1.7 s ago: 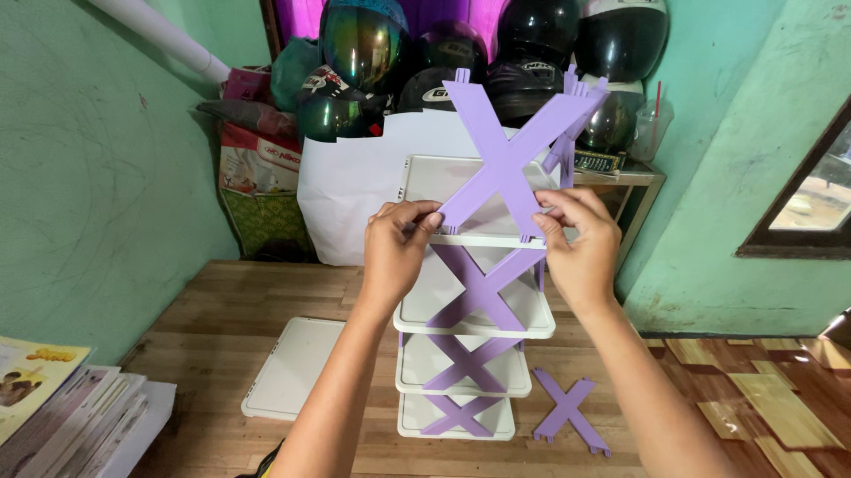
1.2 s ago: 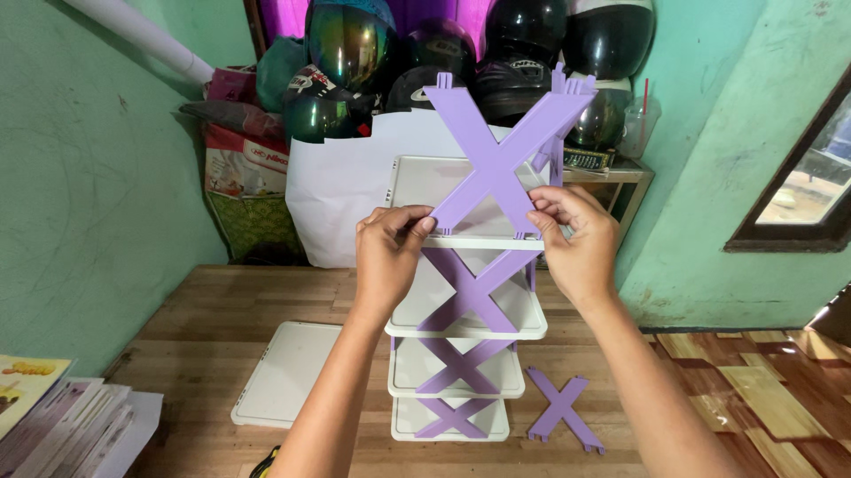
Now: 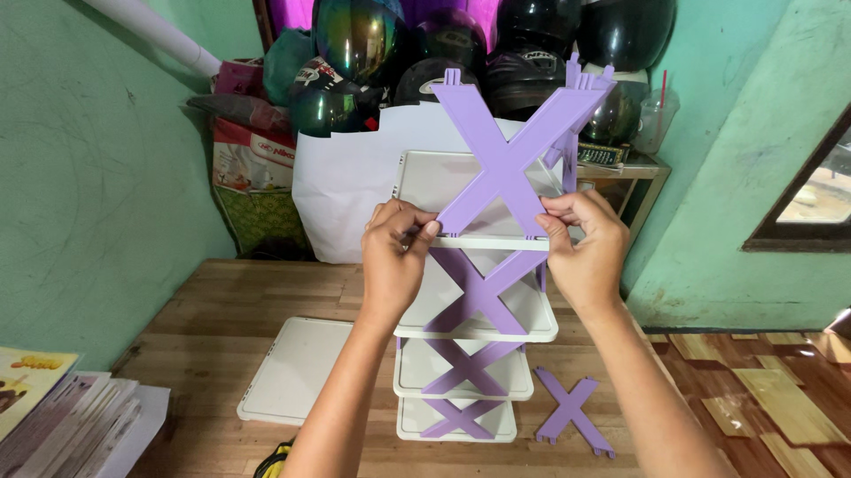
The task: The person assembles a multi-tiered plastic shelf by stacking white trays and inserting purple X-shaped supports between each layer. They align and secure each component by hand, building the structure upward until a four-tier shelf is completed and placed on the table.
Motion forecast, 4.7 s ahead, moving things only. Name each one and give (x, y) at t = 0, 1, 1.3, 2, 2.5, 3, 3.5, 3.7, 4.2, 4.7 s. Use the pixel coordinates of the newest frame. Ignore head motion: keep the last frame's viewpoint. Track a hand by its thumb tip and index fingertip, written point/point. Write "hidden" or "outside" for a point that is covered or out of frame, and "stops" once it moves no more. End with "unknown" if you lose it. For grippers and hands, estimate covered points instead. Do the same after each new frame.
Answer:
white and purple tiered shelf: (473, 303) (477, 285) (476, 281) (474, 292) (475, 291) (475, 291) (475, 291) (475, 291) (487, 286) (477, 287)
left hand: (435, 224)/(434, 223) (488, 235)/(467, 177) (492, 232)/(468, 180) (499, 241)/(463, 186) (512, 177)/(493, 175) (511, 185)/(496, 169) (516, 183)/(494, 179) (484, 202)/(469, 188) (454, 247)/(433, 196) (461, 246)/(436, 203)
right hand: (543, 217)/(545, 206) (515, 238)/(551, 186) (518, 237)/(551, 189) (522, 231)/(545, 198) (516, 196)/(514, 191) (519, 200)/(515, 190) (520, 197)/(517, 188) (520, 196)/(524, 180) (615, 346)/(617, 330) (449, 233)/(446, 193)

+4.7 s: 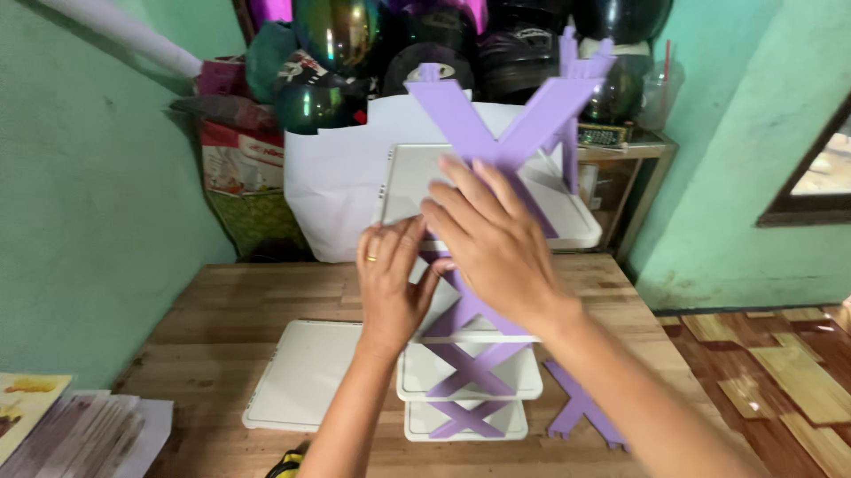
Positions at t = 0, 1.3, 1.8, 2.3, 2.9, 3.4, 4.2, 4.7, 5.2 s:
white and purple tiered shelf: (472, 303) (484, 299) (473, 294) (468, 297) (468, 310) (466, 322) (471, 317) stops
purple X-shaped support: (496, 166) (501, 167) (514, 157) (560, 132) (580, 142) stops
purple X-shaped support: (581, 401) (581, 401) (581, 401) (581, 401) (602, 351) (699, 302) (515, 191) (463, 186) (467, 190)
left hand: (453, 259)/(424, 215) (458, 252)/(432, 214) (493, 248)/(465, 218) (532, 247)/(523, 204) (516, 270)/(498, 220) (562, 264)/(545, 249) (422, 244)/(425, 226) (396, 248)/(397, 230) (396, 251)/(398, 235)
right hand: (438, 249)/(433, 207) (469, 239)/(458, 193) (605, 372)/(611, 345) (590, 422)/(597, 412) (598, 381)/(601, 375) (654, 331)/(664, 317) (524, 232)/(540, 203) (504, 225)/(506, 200) (501, 229)/(506, 212)

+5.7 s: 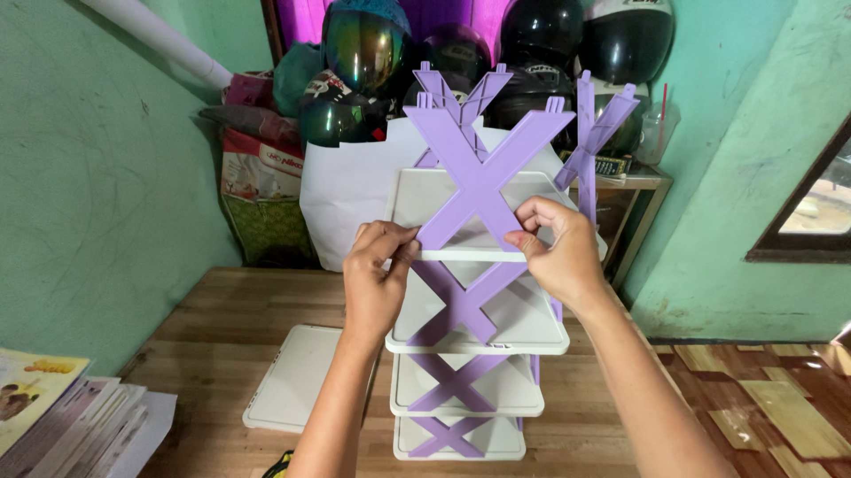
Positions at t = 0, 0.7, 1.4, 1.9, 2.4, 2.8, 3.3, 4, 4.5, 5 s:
white plastic tray: (299, 378) (299, 378) (299, 378) (299, 378) (323, 378) (324, 376) (289, 328) (268, 93) outside (523, 41)
left hand: (415, 245)/(417, 230) (410, 253)/(418, 225) (326, 329)/(318, 317) (330, 409)/(308, 428) (328, 424)/(289, 439) (327, 413)/(295, 433) (322, 384)/(301, 362) (216, 239)/(223, 168) (328, 56)/(355, 10) (375, 79)/(414, 46)
right hand: (512, 237)/(517, 228) (506, 231)/(514, 222) (368, 358)/(359, 350) (356, 417)/(357, 387) (361, 403)/(371, 405) (360, 395)/(373, 394) (318, 365)/(328, 345) (302, 234)/(319, 175) (624, 44)/(655, 15) (610, 82)/(678, 54)

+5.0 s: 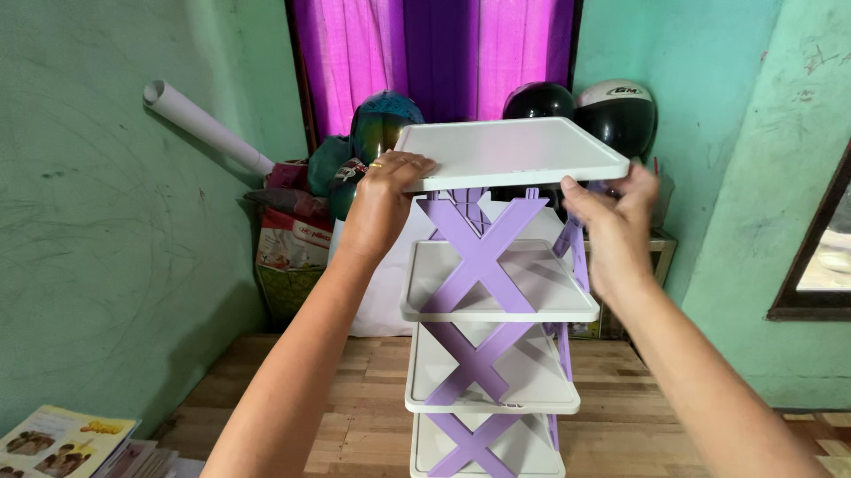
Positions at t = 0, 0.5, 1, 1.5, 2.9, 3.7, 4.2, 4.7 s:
purple X-shaped support: (574, 230) (574, 230) (574, 230) (574, 230) (574, 230) (574, 230) (574, 230) (586, 214)
white plastic tray: (508, 151) (503, 148) (507, 155) (515, 164) (515, 168) (497, 165) (498, 164) (506, 172)
left hand: (401, 184)/(429, 162) (411, 185)/(433, 165) (408, 184)/(434, 166) (405, 191)/(437, 172) (447, 223)/(438, 180) (448, 210)/(433, 179) (450, 208)/(436, 184) (456, 210)/(434, 180)
right hand: (571, 179)/(623, 155) (570, 171)/(527, 173) (573, 173)/(519, 181) (571, 173)/(518, 187) (559, 177)/(552, 184) (444, 232)/(445, 181) (448, 231)/(448, 184) (478, 238)/(484, 165)

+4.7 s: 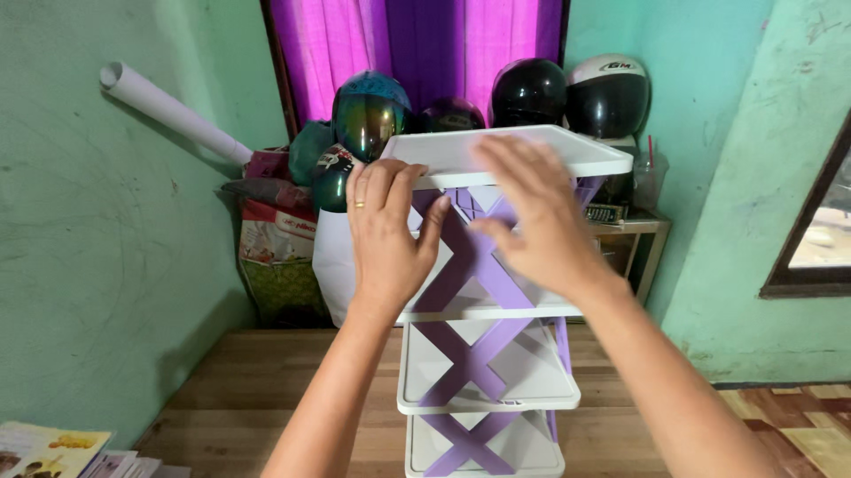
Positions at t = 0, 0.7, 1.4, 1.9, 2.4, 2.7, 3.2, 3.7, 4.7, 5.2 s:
white and purple tiered shelf: (488, 345) (482, 336) (491, 341) (485, 342) (469, 344) (485, 354) (480, 364) stops
purple X-shaped support: (582, 197) hidden hidden (593, 225) (539, 238) (509, 259) (492, 260) stops
purple X-shaped support: (475, 252) (473, 254) (479, 250) (450, 246) (382, 249) (395, 248) hidden hidden hidden hidden
white plastic tray: (503, 154) (491, 147) (494, 152) (489, 152) (473, 156) (500, 158) (503, 158) (488, 157) (500, 156) (496, 161)
left hand: (447, 197)/(422, 163) (513, 206)/(501, 158) (519, 206)/(506, 158) (490, 222)/(498, 164) (413, 218)/(399, 140) (391, 209)/(392, 147) (464, 207)/(444, 164) (459, 205)/(441, 174) (462, 247)/(442, 167) (452, 224)/(439, 175)
right hand: (472, 226)/(477, 146) (519, 195)/(524, 160) (526, 206)/(531, 162) (594, 223)/(593, 209) (523, 267)/(527, 261) (486, 286)/(505, 281) (509, 241)/(557, 217) (539, 214)/(558, 162) (464, 256)/(499, 164) (447, 231)/(469, 177)

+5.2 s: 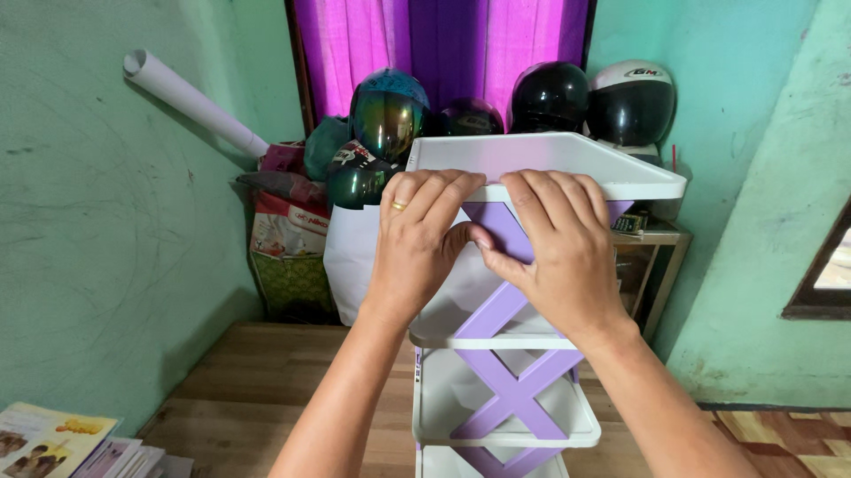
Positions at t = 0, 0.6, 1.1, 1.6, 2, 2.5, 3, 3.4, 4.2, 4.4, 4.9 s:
white and purple tiered shelf: (505, 372) (505, 372) (522, 364) (532, 365) (532, 365) (522, 366) (471, 370) (485, 370) (477, 373) stops
purple X-shaped support: (529, 270) (529, 270) (550, 265) (548, 265) (548, 265) (508, 261) (387, 272) (377, 260) (365, 268) stops
purple X-shaped support: hidden hidden (432, 234) (443, 233) (443, 233) (447, 241) (427, 217) (458, 228) hidden hidden hidden
white plastic tray: (539, 163) (541, 165) (529, 162) (535, 161) (535, 162) (527, 161) (480, 168) (491, 167) (475, 167) stops
left hand: (487, 227)/(478, 176) (490, 232)/(479, 176) (599, 247)/(573, 163) (618, 225)/(598, 169) (624, 222)/(597, 173) (550, 235)/(561, 172) (419, 233)/(425, 186) (382, 218)/(379, 169) (483, 209)/(464, 168) (480, 212)/(465, 181) (478, 231)/(466, 169)
right hand: (481, 234)/(509, 179) (489, 252)/(515, 176) (593, 238)/(611, 174) (594, 222)/(619, 178) (594, 219)/(618, 178) (690, 193)/(698, 143) (552, 267)/(541, 255) (536, 274)/(534, 290) (563, 205)/(571, 158) (563, 215)/(577, 177) (522, 227)/(562, 159)

